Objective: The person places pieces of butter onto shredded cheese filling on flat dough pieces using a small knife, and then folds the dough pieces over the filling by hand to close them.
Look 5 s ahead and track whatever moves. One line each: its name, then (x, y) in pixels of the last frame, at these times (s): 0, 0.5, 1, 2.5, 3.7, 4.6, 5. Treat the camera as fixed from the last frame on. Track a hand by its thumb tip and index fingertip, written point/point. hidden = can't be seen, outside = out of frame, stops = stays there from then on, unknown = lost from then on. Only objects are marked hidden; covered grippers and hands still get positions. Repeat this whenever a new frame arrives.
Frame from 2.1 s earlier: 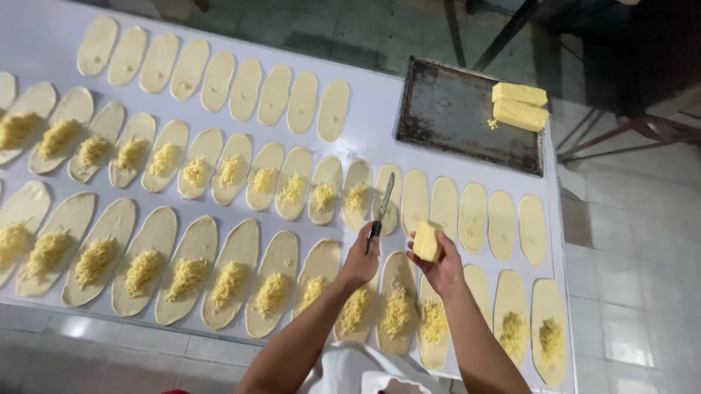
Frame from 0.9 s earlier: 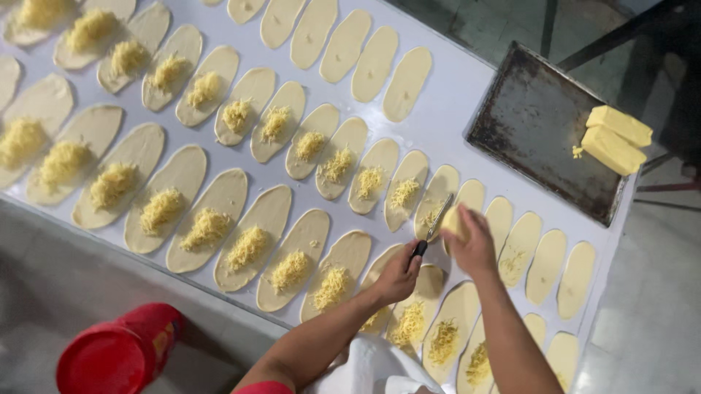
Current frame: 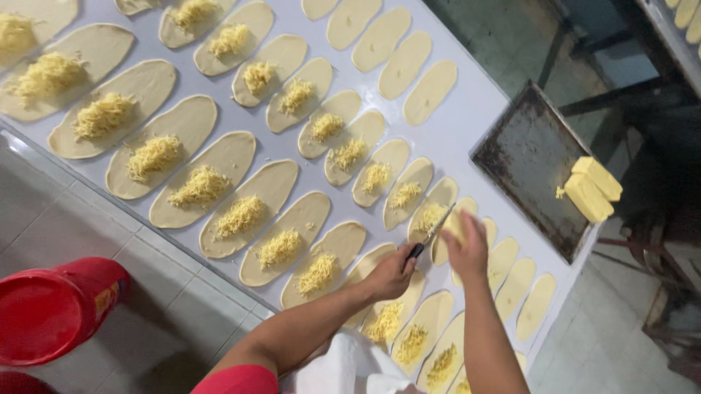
metal hand grater with black handle: (433, 231) (446, 231) (407, 212) (444, 241) (451, 240) (455, 242) (481, 250)
small yellow cheese block: (455, 228) (468, 252) (431, 217) (472, 230) (482, 233) (473, 246) (498, 269)
left hand: (414, 260)/(417, 246) (426, 264)/(429, 246) (394, 239)/(396, 225) (426, 267)/(426, 252) (433, 269)/(433, 254) (437, 271)/(437, 255) (459, 278)/(461, 262)
right hand: (442, 231)/(462, 212) (488, 249)/(468, 237) (422, 218)/(443, 203) (458, 236)/(480, 218) (465, 239)/(482, 220) (471, 242)/(484, 225) (494, 273)/(505, 257)

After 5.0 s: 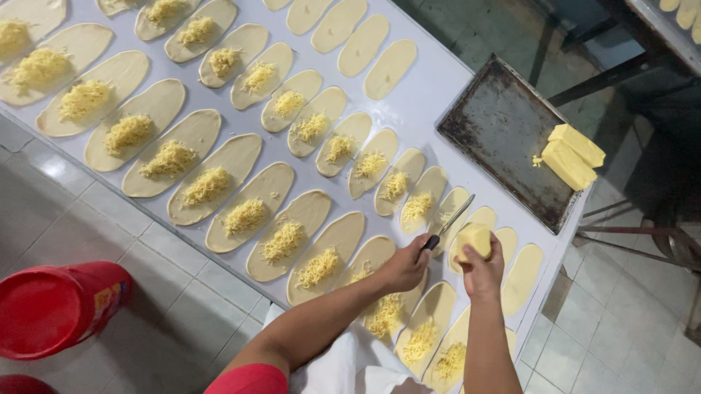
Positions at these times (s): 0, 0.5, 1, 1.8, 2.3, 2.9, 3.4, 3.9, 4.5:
metal hand grater with black handle: (450, 221) (438, 236) (439, 235) (446, 240) (450, 240) (466, 247) (460, 254) (465, 256) (472, 256)
small yellow cheese block: (473, 243) (453, 241) (455, 237) (474, 230) (483, 254) (480, 262) (482, 246) (494, 248) (494, 262)
left hand: (430, 251)/(433, 237) (423, 260)/(425, 246) (423, 260)/(425, 246) (428, 269)/(429, 256) (433, 268)/(434, 251) (449, 276)/(449, 260) (445, 280)/(446, 266) (448, 284)/(449, 269) (451, 283)/(454, 268)
right hand: (468, 246)/(480, 230) (446, 245)/(466, 220) (445, 244)/(460, 221) (460, 238)/(475, 218) (495, 253)/(485, 241) (472, 262)/(493, 248) (471, 249)/(492, 237) (479, 252)/(500, 239) (487, 260)/(509, 250)

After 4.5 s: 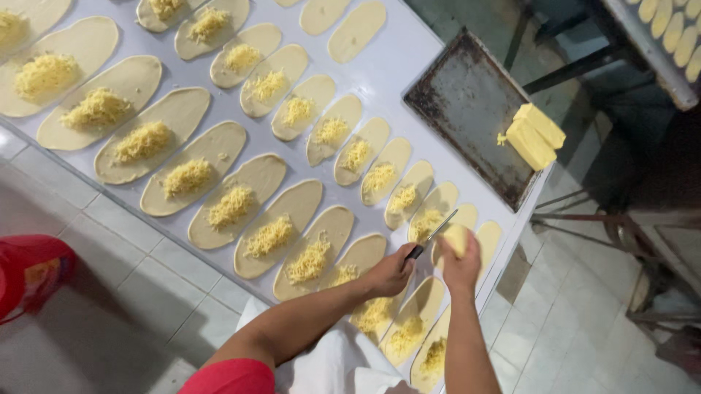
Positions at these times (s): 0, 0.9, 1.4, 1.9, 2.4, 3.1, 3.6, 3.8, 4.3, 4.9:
metal hand grater with black handle: (434, 233) (445, 242) (445, 243) (445, 249) (466, 249) (466, 260) (463, 255) (465, 262) (468, 261) (475, 259)
small yellow cheese block: (456, 240) (461, 235) (450, 245) (475, 232) (492, 249) (471, 268) (478, 253) (480, 259) (482, 260) (482, 266)
left hand: (412, 260)/(416, 245) (430, 267)/(430, 251) (429, 268)/(430, 254) (427, 277)/(427, 261) (444, 282)/(444, 263) (451, 284)/(451, 270) (449, 284)/(451, 269) (447, 288)/(448, 273) (450, 287)/(450, 271) (455, 286)/(458, 272)
right hand: (448, 238)/(471, 228) (449, 241)/(470, 223) (446, 246)/(462, 225) (459, 241)/(475, 224) (511, 244)/(504, 231) (466, 270)/(480, 245) (467, 258)/(483, 237) (468, 262)/(486, 243) (472, 265)/(488, 243) (473, 265)/(490, 249)

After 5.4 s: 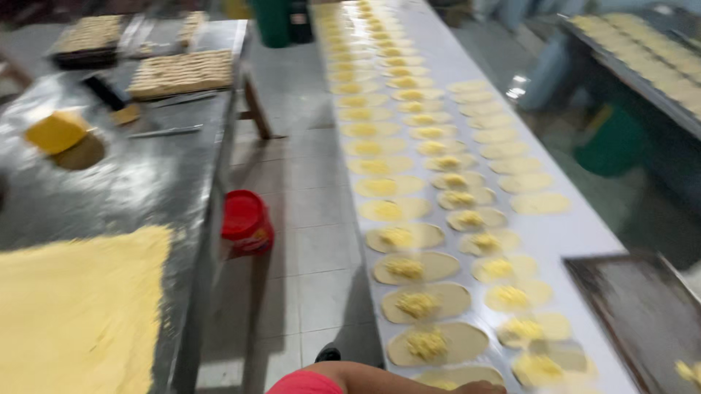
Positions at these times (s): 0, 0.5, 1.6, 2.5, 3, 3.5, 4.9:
metal hand grater with black handle: hidden hidden (278, 173) (334, 89) (395, 80) (458, 87) (469, 103)
small yellow cheese block: hidden hidden (338, 190) (379, 138) (411, 144) (462, 110) (477, 104)
left hand: outside/(516, 393) (334, 276)/(334, 268) (258, 208)/(256, 191) (308, 103)/(315, 91) (368, 86)/(378, 77) (440, 93)/(446, 91) (452, 108)/(458, 112)
right hand: (504, 357)/(507, 349) (314, 269)/(316, 266) (326, 174)/(325, 179) (384, 134)/(385, 139) (417, 140)/(420, 145) (457, 105)/(475, 111) (474, 104)/(488, 97)

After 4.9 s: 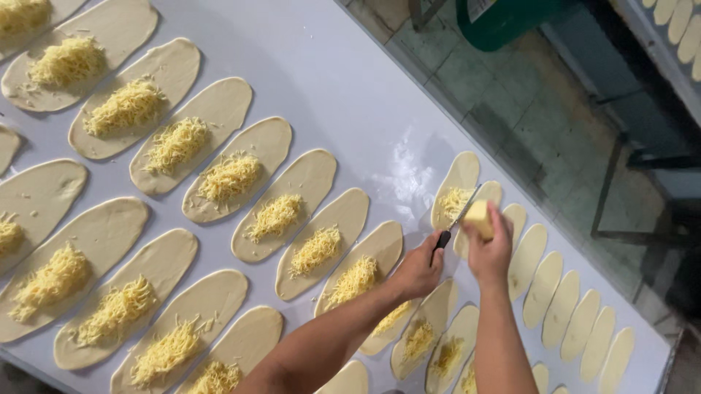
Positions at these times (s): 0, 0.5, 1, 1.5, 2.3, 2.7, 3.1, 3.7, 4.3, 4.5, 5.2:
metal hand grater with black handle: (459, 216) (460, 218) (477, 218) (477, 243) (480, 248) (483, 246) (493, 243) (531, 276) (513, 269) (512, 276) (517, 276)
small yellow cheese block: (479, 219) (487, 206) (502, 237) (509, 236) (508, 242) (534, 246) (512, 253) (551, 299) (526, 280) (542, 263) (544, 260)
left hand: (441, 251)/(439, 232) (442, 254)/(441, 236) (456, 260)/(457, 238) (459, 274)/(458, 256) (462, 280)/(461, 263) (465, 281)/(465, 263) (473, 279)/(472, 263) (518, 304)/(518, 283) (499, 301)/(498, 282) (497, 304)/(495, 283) (502, 304)/(501, 286)
right hand: (467, 215)/(490, 194) (477, 207)/(495, 188) (507, 237)/(518, 222) (488, 240)/(514, 222) (489, 243)/(513, 222) (522, 237)/(548, 223) (522, 241)/(529, 224) (543, 295)/(554, 279) (518, 271)/(548, 253) (522, 266)/(552, 251) (531, 263)/(553, 248)

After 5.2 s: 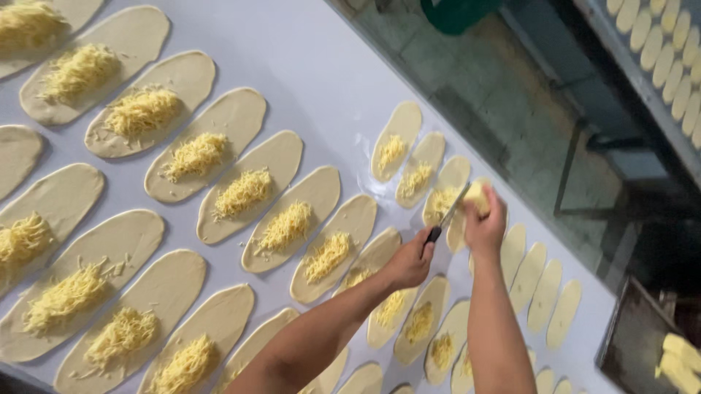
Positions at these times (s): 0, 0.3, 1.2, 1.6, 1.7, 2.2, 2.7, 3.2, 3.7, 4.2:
metal hand grater with black handle: (450, 212) (463, 208) (471, 234) (474, 239) (474, 233) (482, 241) (511, 256) (498, 262) stops
small yellow cheese block: (478, 197) (479, 215) (495, 220) (503, 217) (495, 224) (501, 235) (508, 265) (497, 267) (513, 251) (510, 262)
left hand: (436, 240)/(437, 226) (445, 244)/(446, 226) (459, 264)/(458, 246) (460, 264)/(460, 248) (460, 265)/(459, 248) (466, 267)/(464, 249) (503, 281)/(504, 264) (492, 283)/(494, 266) (483, 291)/(480, 272) (481, 292)/(478, 274)
right hand: (465, 201)/(486, 185) (481, 211)/(505, 196) (485, 222)/(500, 208) (490, 222)/(502, 208) (487, 223)/(498, 209) (506, 229)/(517, 217) (502, 267)/(518, 244) (493, 260)/(508, 244) (501, 255)/(516, 243) (500, 259)/(512, 246)

